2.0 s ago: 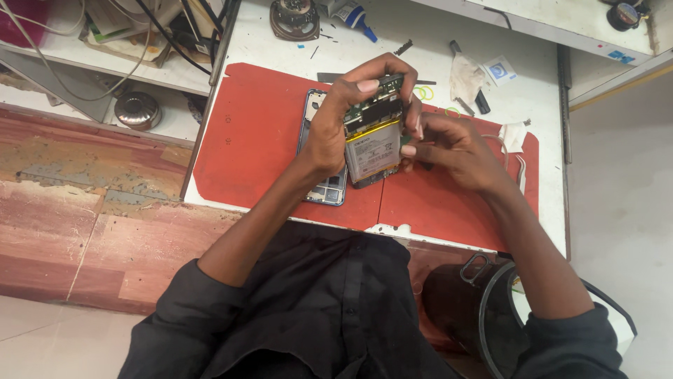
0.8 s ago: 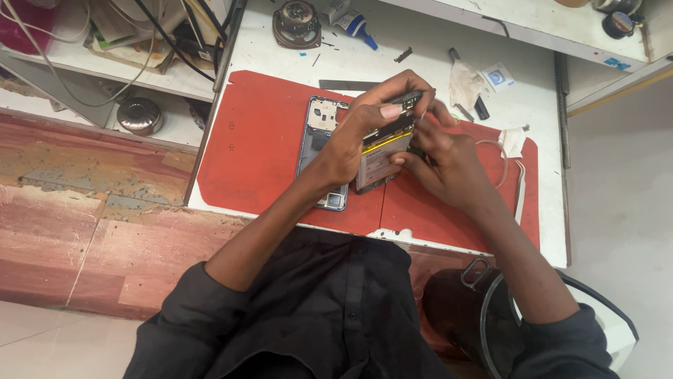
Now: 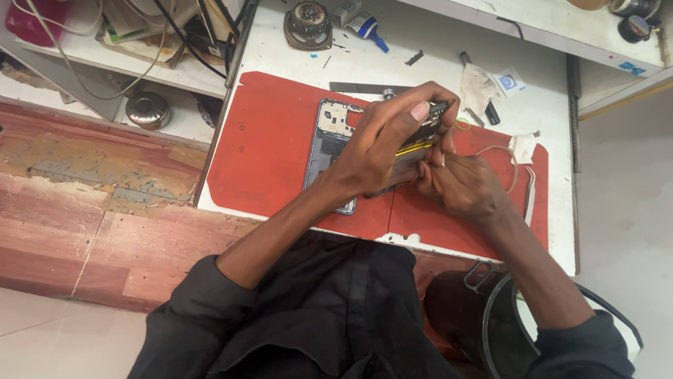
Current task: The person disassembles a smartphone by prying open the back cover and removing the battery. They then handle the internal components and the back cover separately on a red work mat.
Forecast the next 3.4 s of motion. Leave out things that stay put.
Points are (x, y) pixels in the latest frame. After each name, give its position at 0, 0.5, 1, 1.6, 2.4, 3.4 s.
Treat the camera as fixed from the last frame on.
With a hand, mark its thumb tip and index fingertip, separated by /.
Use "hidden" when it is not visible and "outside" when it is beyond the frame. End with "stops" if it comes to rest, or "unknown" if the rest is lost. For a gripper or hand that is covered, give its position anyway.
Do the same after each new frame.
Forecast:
opened Oppo phone with silver battery: (410, 151) (397, 153) (415, 150) (415, 152) (379, 139) (393, 140)
green pry pick: hidden (422, 166) hidden hidden (421, 149) (433, 147)
left hand: (420, 106)/(451, 121) (407, 115)/(438, 122) (424, 110)/(453, 122) (422, 113)/(453, 123) (352, 74)/(406, 84) (352, 70)/(408, 79)
right hand: (425, 158)/(435, 169) (389, 171)/(409, 147) (426, 150)/(437, 165) (431, 158)/(442, 171) (416, 156)/(413, 149) (432, 159)/(413, 159)

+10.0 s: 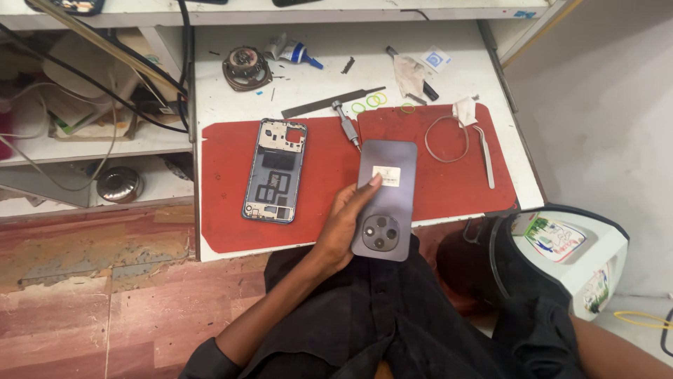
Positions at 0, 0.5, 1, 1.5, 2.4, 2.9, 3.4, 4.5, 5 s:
black smartphone body: (385, 199) (381, 198) (354, 169) (347, 169) (339, 158) (337, 157) (336, 159) (342, 157) (348, 158)
dark gray phone back cover: (385, 199) (381, 198) (354, 169) (347, 169) (339, 158) (337, 157) (336, 159) (342, 159) (349, 162)
small dark flat pry tool: hidden hidden (393, 149) (399, 149) (369, 126) (366, 125) (363, 129) (367, 135) (374, 133)
left hand: (375, 181)/(386, 194) (371, 180)/(384, 193) (332, 157)/(372, 157) (373, 153)/(343, 122) (346, 133)/(319, 106) (345, 132)/(316, 106) (344, 135)/(315, 111) (359, 142)/(326, 119) (394, 171)/(332, 130)

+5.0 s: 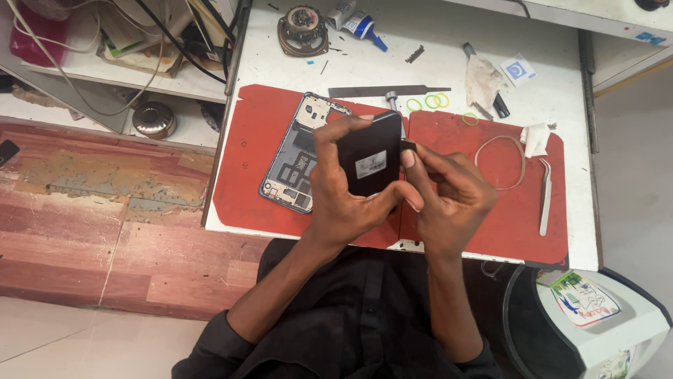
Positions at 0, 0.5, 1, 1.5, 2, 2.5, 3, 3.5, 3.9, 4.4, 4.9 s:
black smartphone body: (371, 163) (380, 166) (389, 174) (399, 177) (407, 176) (412, 170) (409, 152) (396, 168) (388, 178) (386, 179) (362, 165)
dark gray phone back cover: (370, 168) (379, 171) (386, 181) (394, 183) (402, 185) (408, 185) (399, 184) (390, 184) (378, 204) (390, 210) (381, 234)
small dark flat pry tool: (407, 146) (419, 149) (429, 155) (440, 163) (446, 164) (444, 167) (470, 154) (469, 161) stops
left hand: (420, 192)/(361, 127) (425, 195)/(373, 130) (422, 192)/(382, 134) (418, 201)/(400, 134) (422, 199)/(433, 138) (430, 194)/(431, 156) (427, 186)/(412, 168) (426, 221)/(392, 136) (372, 159)/(434, 148) (373, 153)/(422, 160) (335, 122)/(391, 129)
right hand: (405, 151)/(417, 135) (422, 157)/(424, 143) (430, 162)/(435, 150) (440, 172)/(451, 162) (441, 168)/(458, 163) (461, 166)/(467, 163) (480, 151)/(493, 140) (413, 174)/(431, 156) (412, 185)/(413, 179) (412, 193)/(410, 200) (394, 235)/(407, 236)

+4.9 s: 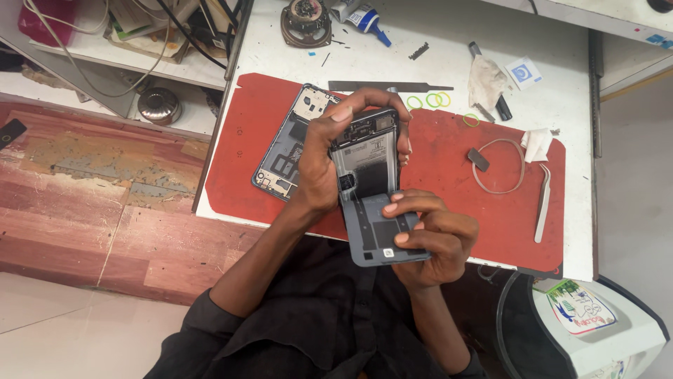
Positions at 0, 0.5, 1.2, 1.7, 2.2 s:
black smartphone body: (366, 158) (367, 161) (352, 161) (328, 147) (331, 145)
dark gray phone back cover: (383, 228) (401, 235) (429, 254) (439, 267) (471, 261)
left hand: (341, 113)/(397, 123) (327, 102)/(396, 108) (310, 93)/(374, 93) (259, 86)/(318, 69) (253, 98)/(304, 74)
right hand: (395, 230)/(408, 231) (419, 227)/(425, 234) (465, 264)/(461, 255) (486, 296)/(493, 287) (532, 305)/(537, 283)

